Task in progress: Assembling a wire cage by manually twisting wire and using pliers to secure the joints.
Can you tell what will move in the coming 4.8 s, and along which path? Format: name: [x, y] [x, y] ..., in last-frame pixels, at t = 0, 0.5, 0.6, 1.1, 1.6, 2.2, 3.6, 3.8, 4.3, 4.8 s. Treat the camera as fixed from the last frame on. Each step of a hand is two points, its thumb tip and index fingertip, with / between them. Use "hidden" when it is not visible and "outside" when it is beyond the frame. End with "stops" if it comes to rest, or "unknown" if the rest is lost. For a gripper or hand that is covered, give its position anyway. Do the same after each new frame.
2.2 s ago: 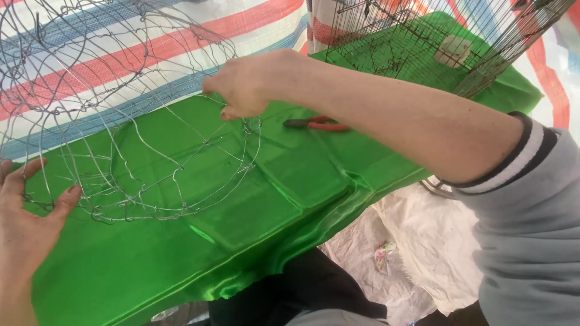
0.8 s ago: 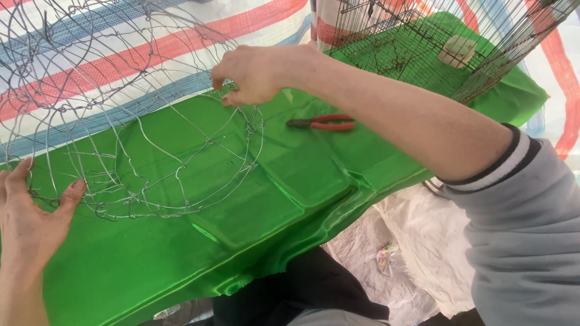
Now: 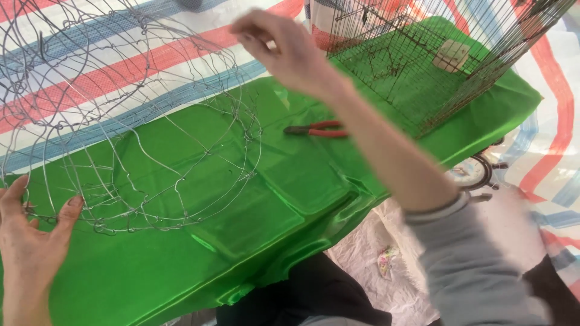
silver hand-twisted wire cage: [122, 109] [119, 102] [121, 102] [118, 98] [113, 98] [136, 98] [131, 111] [132, 107] [126, 109] [116, 98]
red-handled pliers: [316, 129] [316, 129] [316, 129] [327, 118] [345, 109] [310, 111] stops
left hand: [78, 199]/[25, 178] [77, 198]/[47, 181] [75, 202]/[48, 183] [76, 196]/[50, 182] [81, 199]/[52, 182] [96, 199]/outside outside/[5, 190] [1, 179]/[13, 182] [27, 179]/outside outside
right hand: [243, 39]/[231, 34] [277, 133]/[282, 116] [281, 131]/[284, 124] [288, 130]/[292, 126] [310, 112]/[310, 106] [261, 82]/[258, 86] [261, 80]/[252, 84] [245, 38]/[237, 43] [210, 28]/[207, 46] [217, 22]/[203, 22]

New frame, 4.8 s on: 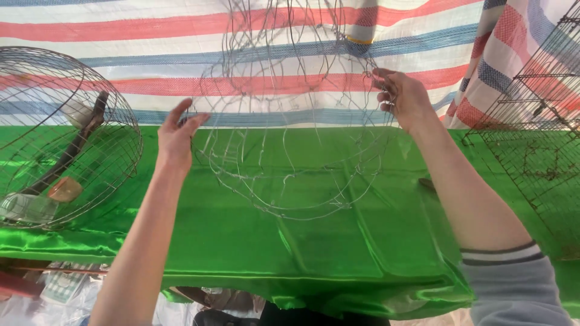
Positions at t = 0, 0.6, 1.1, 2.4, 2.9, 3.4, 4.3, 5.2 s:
silver hand-twisted wire cage: [292, 107] [302, 99] [301, 114] [303, 115] [302, 114] [301, 114] [302, 111] [305, 117]
left hand: [200, 117]/[186, 98] [221, 97]/[216, 77] [224, 109]/[214, 97] [319, 222]/[320, 215] [330, 217]/[325, 219] [314, 191]/[322, 200] [317, 190]/[326, 193] [322, 195]/[328, 191]
right hand: [391, 76]/[377, 72] [404, 97]/[397, 88] [395, 112]/[388, 106] [324, 225]/[320, 211] [327, 220]/[325, 216] [334, 234]/[333, 211] [327, 215]/[322, 203] [327, 215]/[327, 204]

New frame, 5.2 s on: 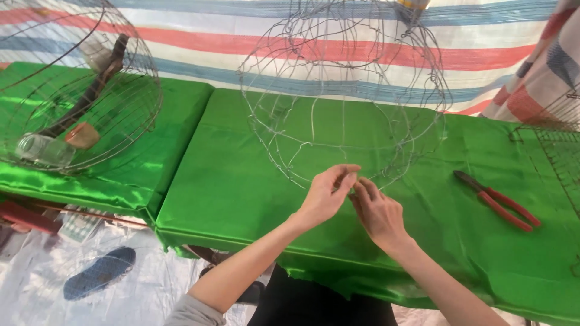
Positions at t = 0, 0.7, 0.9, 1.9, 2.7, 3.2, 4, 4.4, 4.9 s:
silver hand-twisted wire cage: [344, 86] [344, 88] [342, 91] [345, 67] [351, 56] [347, 75] [350, 89] stops
left hand: [352, 176]/[359, 172] [256, 178]/[261, 170] [263, 164]/[270, 159] [280, 136]/[283, 129] [280, 133]/[282, 128] [314, 154]/[317, 132] [358, 141]/[347, 153] [359, 141]/[347, 157] [359, 143]/[347, 161]
right hand: [351, 197]/[353, 185] [352, 201]/[355, 185] [355, 201]/[355, 194] [379, 161]/[374, 156] [385, 143]/[384, 133] [359, 157]/[347, 155] [358, 154]/[347, 170] [362, 170]/[346, 179] [361, 178]/[346, 187]

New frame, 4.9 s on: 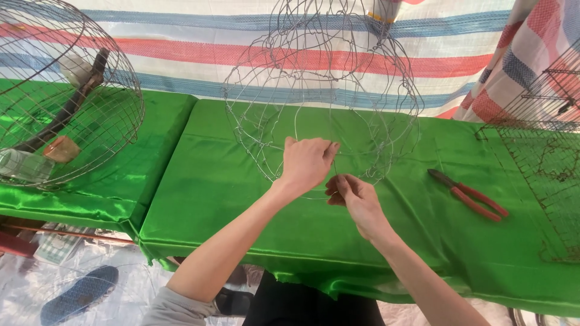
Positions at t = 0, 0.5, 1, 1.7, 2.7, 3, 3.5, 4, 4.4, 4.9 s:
silver hand-twisted wire cage: [323, 95] [323, 95] [324, 93] [325, 95] [321, 97] [320, 89] [323, 62] [323, 57] [325, 54] [329, 50]
left hand: [336, 144]/[327, 163] [336, 138]/[329, 159] [338, 134]/[331, 156] [337, 137]/[335, 152] [270, 168]/[250, 141] [267, 167]/[252, 143] [257, 127]/[248, 103] [257, 114]/[248, 89] [260, 102]/[249, 79] [261, 95]/[250, 74]
right hand: [341, 177]/[327, 186] [340, 176]/[325, 190] [346, 177]/[329, 193] [344, 192]/[333, 179] [395, 138]/[414, 119] [392, 137]/[404, 121] [394, 94]/[407, 91] [432, 97]/[437, 86] [393, 139]/[390, 127] [348, 139]/[340, 132]

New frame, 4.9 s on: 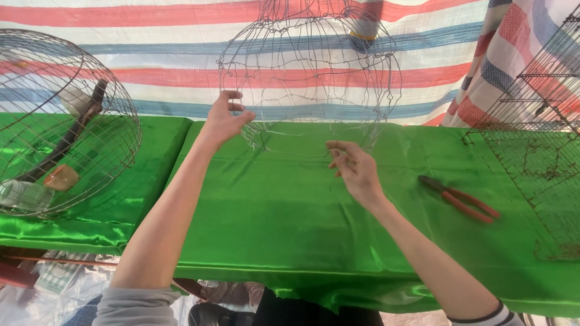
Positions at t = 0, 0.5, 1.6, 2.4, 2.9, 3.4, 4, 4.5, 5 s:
left hand: [250, 116]/[239, 97] [252, 124]/[240, 105] [233, 134]/[224, 119] [332, 162]/[331, 151] [322, 154]/[334, 156] [323, 155]/[335, 156] [320, 158]/[330, 161] [321, 152]/[331, 150] [330, 144]/[343, 144]
right hand: [335, 152]/[327, 145] [337, 155]/[328, 155] [336, 158]/[329, 160] [330, 169]/[322, 164] [329, 165]/[321, 173] [333, 172]/[322, 170] [330, 173]/[327, 166] [324, 184]/[324, 184] [335, 200]/[332, 194]

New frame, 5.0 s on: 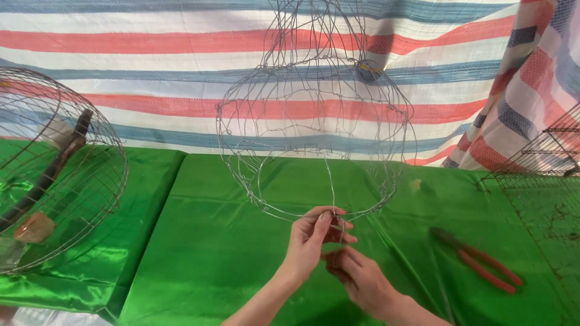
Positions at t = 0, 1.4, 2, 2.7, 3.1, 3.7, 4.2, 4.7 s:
left hand: [329, 215]/[344, 215] [335, 221]/[346, 209] [337, 224]/[346, 209] [342, 230]/[347, 212] [345, 230]/[354, 216] [344, 234]/[352, 222] [340, 221]/[350, 207] [337, 208]/[351, 207]
right hand: [331, 271]/[328, 264] [357, 168]/[354, 192] [355, 167]/[347, 183] [336, 156]/[332, 191] [329, 173]/[334, 204] [340, 197]/[340, 170] [341, 190]/[333, 192] [344, 168]/[338, 178]

